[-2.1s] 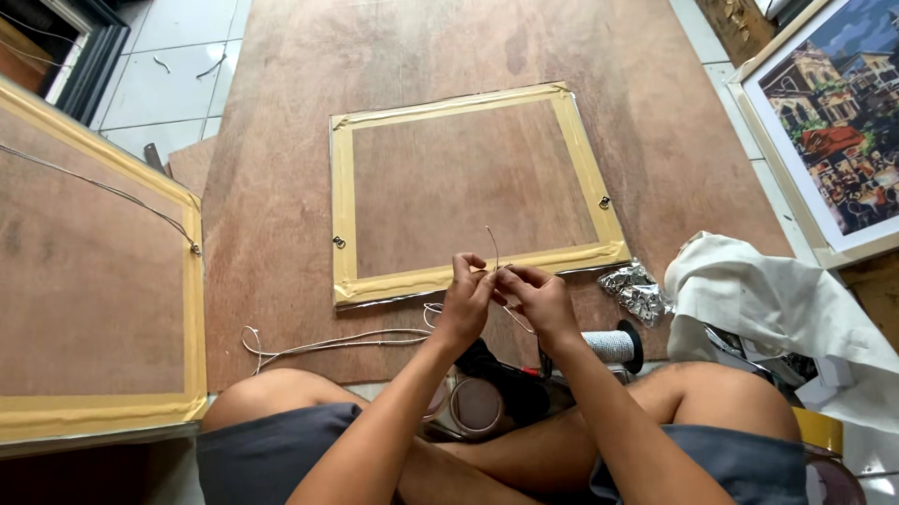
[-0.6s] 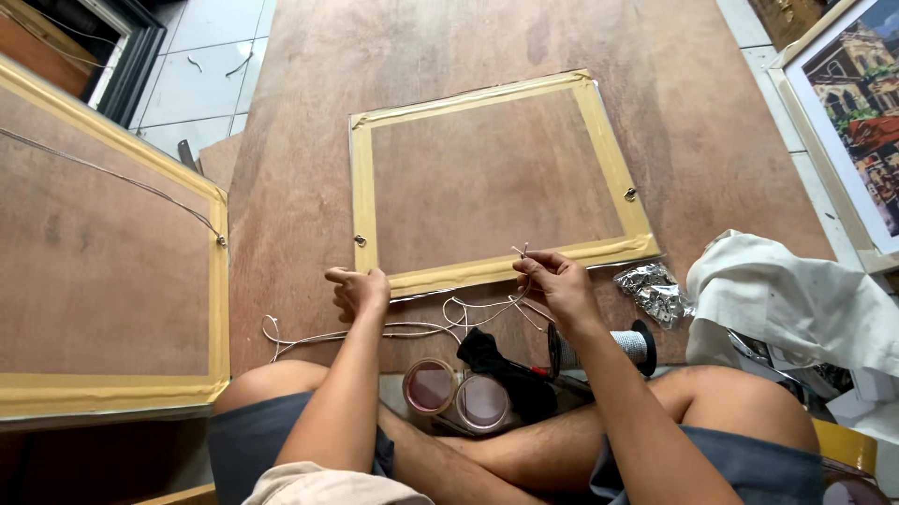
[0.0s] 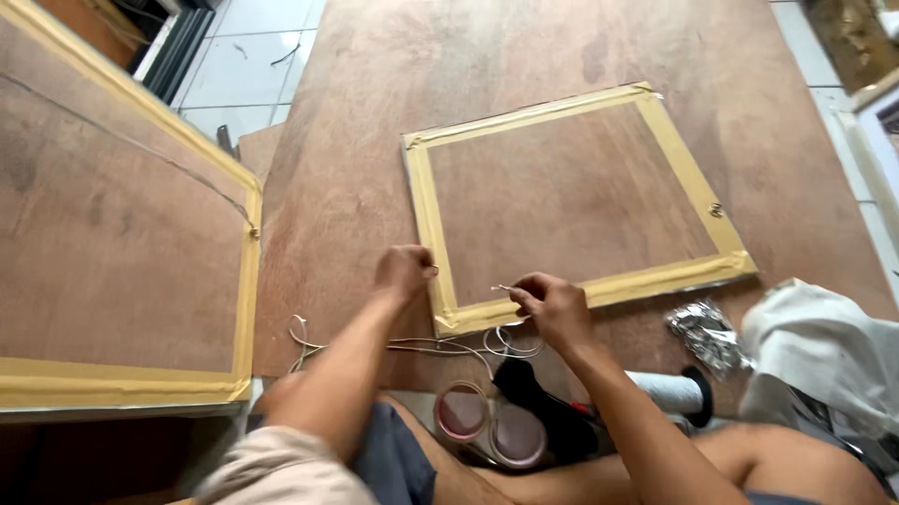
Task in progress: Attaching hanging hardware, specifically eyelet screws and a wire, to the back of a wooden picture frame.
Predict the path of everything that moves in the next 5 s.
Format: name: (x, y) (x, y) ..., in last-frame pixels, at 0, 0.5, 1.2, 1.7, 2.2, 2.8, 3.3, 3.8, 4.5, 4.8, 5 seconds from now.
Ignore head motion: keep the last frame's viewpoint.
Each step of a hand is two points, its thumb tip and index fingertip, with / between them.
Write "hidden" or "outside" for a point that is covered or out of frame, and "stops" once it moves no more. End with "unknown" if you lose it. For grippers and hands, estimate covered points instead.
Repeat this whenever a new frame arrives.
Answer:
length of white hanging cord: (447, 345) (404, 345) (413, 347) (465, 290) (497, 228) (475, 274) (477, 267) (456, 269) (473, 302) (474, 304) (475, 270)
left hand: (435, 272)/(435, 266) (436, 268)/(439, 264) (422, 273)/(426, 272) (442, 246)/(456, 235) (363, 215)/(366, 219) (481, 254)/(487, 245) (467, 248)/(473, 241) (462, 252)/(457, 230) (481, 256)/(484, 245) (487, 260)/(489, 248) (462, 242)/(447, 218)
right hand: (511, 292)/(511, 283) (452, 276)/(454, 272) (429, 281)/(436, 279) (437, 254)/(436, 245) (652, 236)/(637, 227) (485, 299)/(473, 252) (550, 263)/(556, 266) (577, 236)/(576, 230) (495, 243)/(515, 229) (480, 254)/(505, 226) (558, 274)/(561, 253)

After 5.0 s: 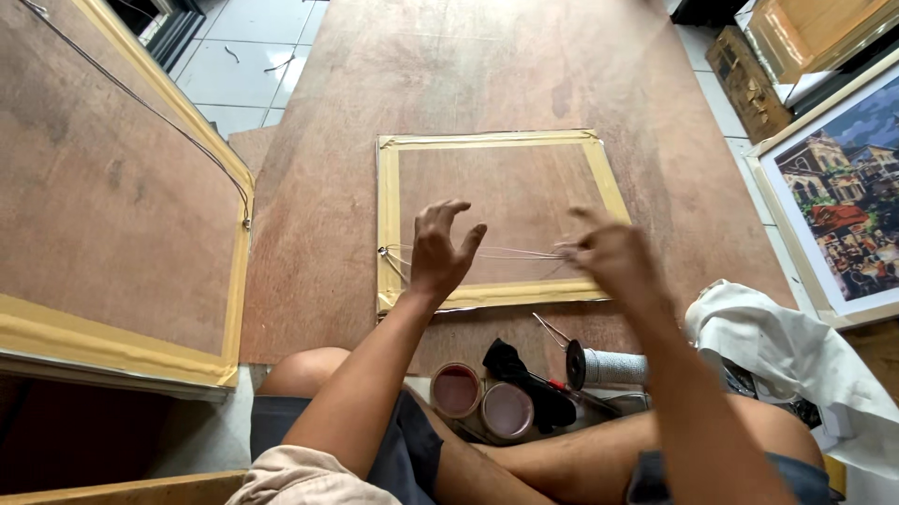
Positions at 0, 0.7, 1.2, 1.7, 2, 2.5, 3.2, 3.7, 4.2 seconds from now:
length of white hanging cord: (492, 254) (654, 267) (565, 293) (565, 302) (566, 298) (566, 297) (562, 300) (603, 265) (536, 231)
left hand: (483, 228)/(469, 207) (473, 276)/(470, 279) (628, 237)/(633, 234) (634, 238)/(636, 234) (633, 228)/(644, 219) (633, 228)/(641, 229) (635, 229)/(636, 228) (709, 170)/(710, 166) (640, 225)/(646, 217)
right hand: (565, 257)/(567, 240) outside/(897, 232) (686, 222)/(687, 220) (645, 239)/(652, 234) (655, 236)/(666, 223) (651, 225)/(663, 214) (648, 247)/(656, 223) (688, 178)/(682, 176) (720, 204)/(721, 198)

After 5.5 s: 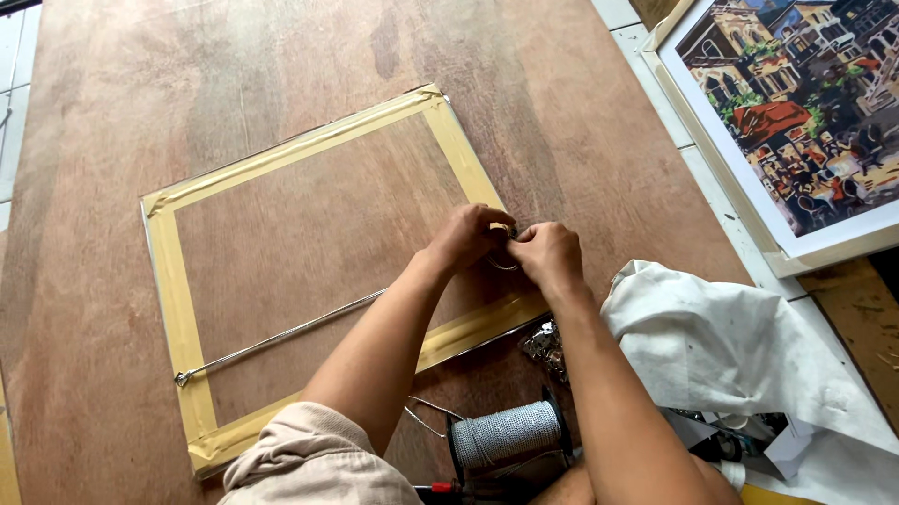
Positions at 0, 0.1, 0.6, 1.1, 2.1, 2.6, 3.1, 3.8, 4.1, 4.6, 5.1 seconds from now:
length of white hanging cord: (351, 304) (351, 304) (353, 304) (356, 304) (355, 305) (357, 303) (360, 302) (352, 307) (355, 308) (347, 340) (360, 379)
left hand: (504, 232)/(515, 224) (505, 234)/(514, 233) (517, 225)/(516, 223) (501, 230)/(498, 222) (502, 278)/(502, 255) (510, 244)/(498, 221) (515, 215)/(511, 194) (493, 183)/(465, 161) (444, 276)/(440, 274) (406, 346)/(397, 314) (394, 365)/(393, 365)
right hand: (507, 240)/(512, 245) (510, 240)/(517, 242) (519, 231)/(512, 223) (510, 236)/(500, 229) (501, 235)/(496, 233) (576, 217)/(584, 217) (533, 232)/(529, 244) (523, 191)/(517, 188) (508, 194)/(500, 192) (513, 194)/(508, 187) (506, 222)/(503, 218)

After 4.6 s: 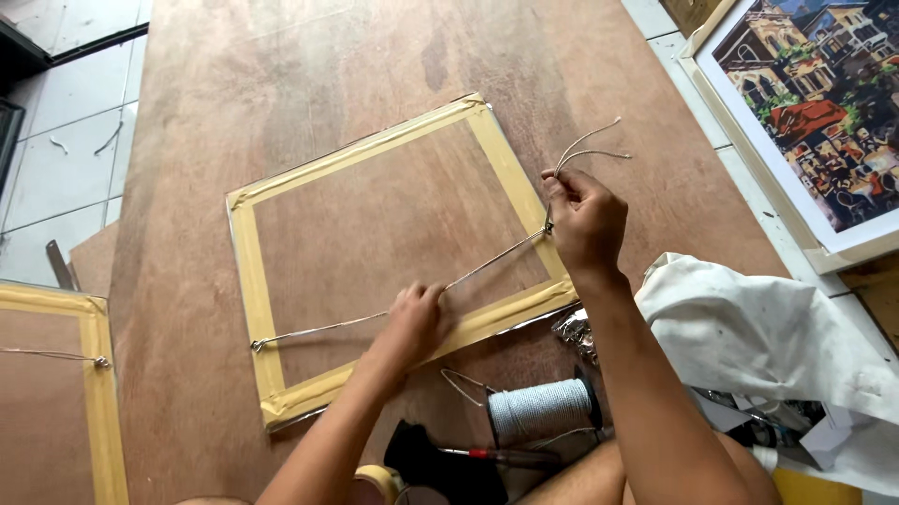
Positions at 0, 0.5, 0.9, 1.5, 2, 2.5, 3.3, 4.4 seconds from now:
length of white hanging cord: (400, 309) (413, 334) (404, 296) (395, 296) (406, 287) stops
left hand: (450, 322)/(442, 293) (439, 335)/(438, 336) (484, 267)/(487, 267) (515, 262)/(500, 262) (493, 246)/(491, 246) (488, 245)/(486, 242) (512, 235)/(510, 237) (541, 258)/(518, 227)
right hand: (549, 180)/(544, 175) (543, 204)/(540, 201) (471, 216)/(482, 230) (472, 288)/(459, 277) (500, 243)/(503, 250) (503, 250)/(514, 247) (511, 240)/(531, 241) (476, 254)/(475, 257)

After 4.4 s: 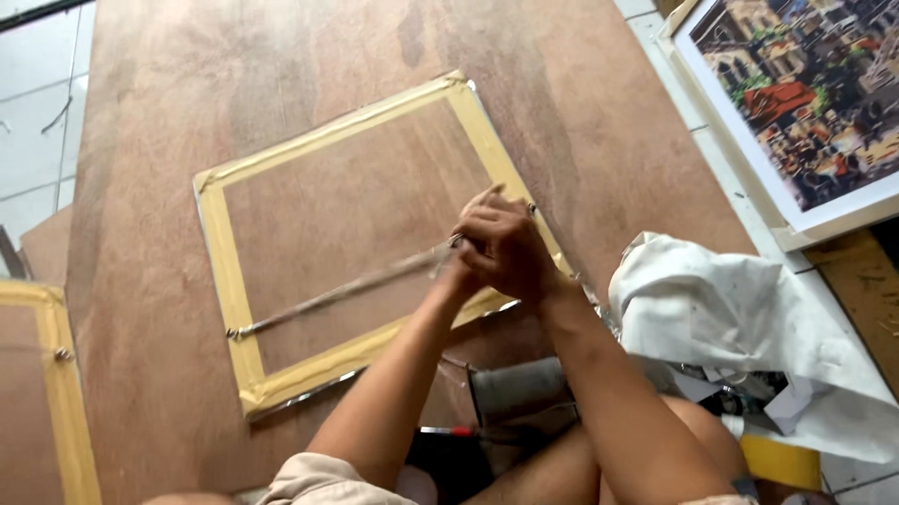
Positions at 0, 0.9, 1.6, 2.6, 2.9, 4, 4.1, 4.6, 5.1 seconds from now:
black spool of white cord: (520, 390) (520, 390) (533, 382) (546, 386) stops
roll of brown tape: (408, 491) (408, 491) (411, 484) (376, 413) (357, 422) (348, 464) (340, 459) stops
black cloth: (447, 460) (447, 460) (453, 439) (388, 377) (371, 399) (387, 448) (391, 438) stops
left hand: (520, 241)/(498, 209) (379, 397)/(377, 368) (422, 497)/(422, 456) (359, 386)/(374, 386) (343, 407)/(357, 402) (377, 424)/(389, 425) (388, 392)/(398, 393) (481, 241)/(479, 240) (496, 239)/(495, 235)
right hand: (455, 237)/(455, 241) (443, 500)/(452, 474) (456, 469)/(469, 442) (411, 481)/(439, 466) (400, 489)/(410, 475) (471, 402)/(475, 389) (471, 394)/(478, 384) (488, 357)/(489, 356) (503, 349)/(510, 346)

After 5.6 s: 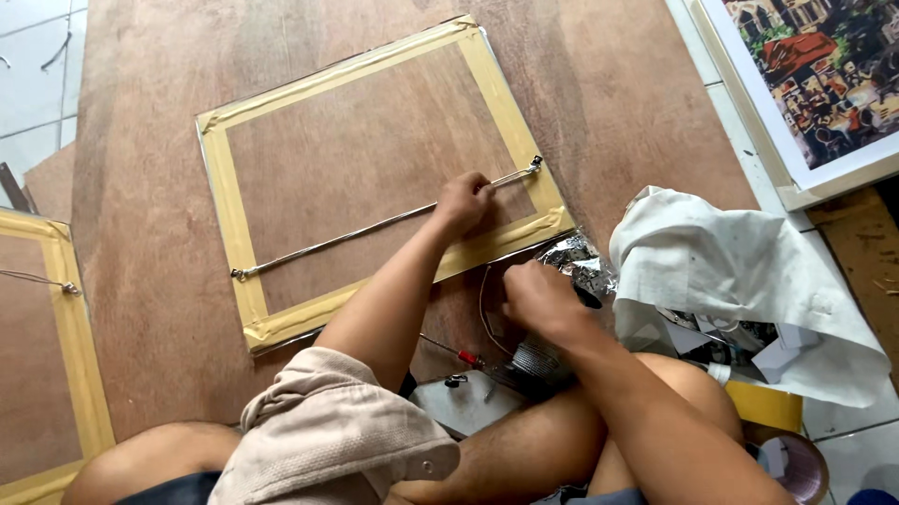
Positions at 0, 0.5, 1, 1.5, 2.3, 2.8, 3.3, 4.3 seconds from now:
roll of brown tape: (342, 399) (342, 399) (342, 399) (342, 399) (342, 399) (342, 399) (334, 384) (386, 333)
small cutter blade: hidden hidden (502, 167) (479, 186) (471, 191) (537, 192) (402, 365) (424, 342)
left hand: (491, 186)/(491, 185) (483, 185)/(479, 181) (472, 181)/(473, 185) (472, 190)/(470, 194) (463, 192)/(462, 195) (61, 95)/(84, 44) (347, 439)/(331, 426) (405, 377)/(405, 348)
right hand: (508, 308)/(519, 301) (505, 308)/(503, 312) (508, 178)/(503, 165) (483, 193)/(479, 188) (476, 196)/(472, 190) (539, 197)/(541, 193) (398, 374)/(405, 367) (433, 341)/(436, 333)

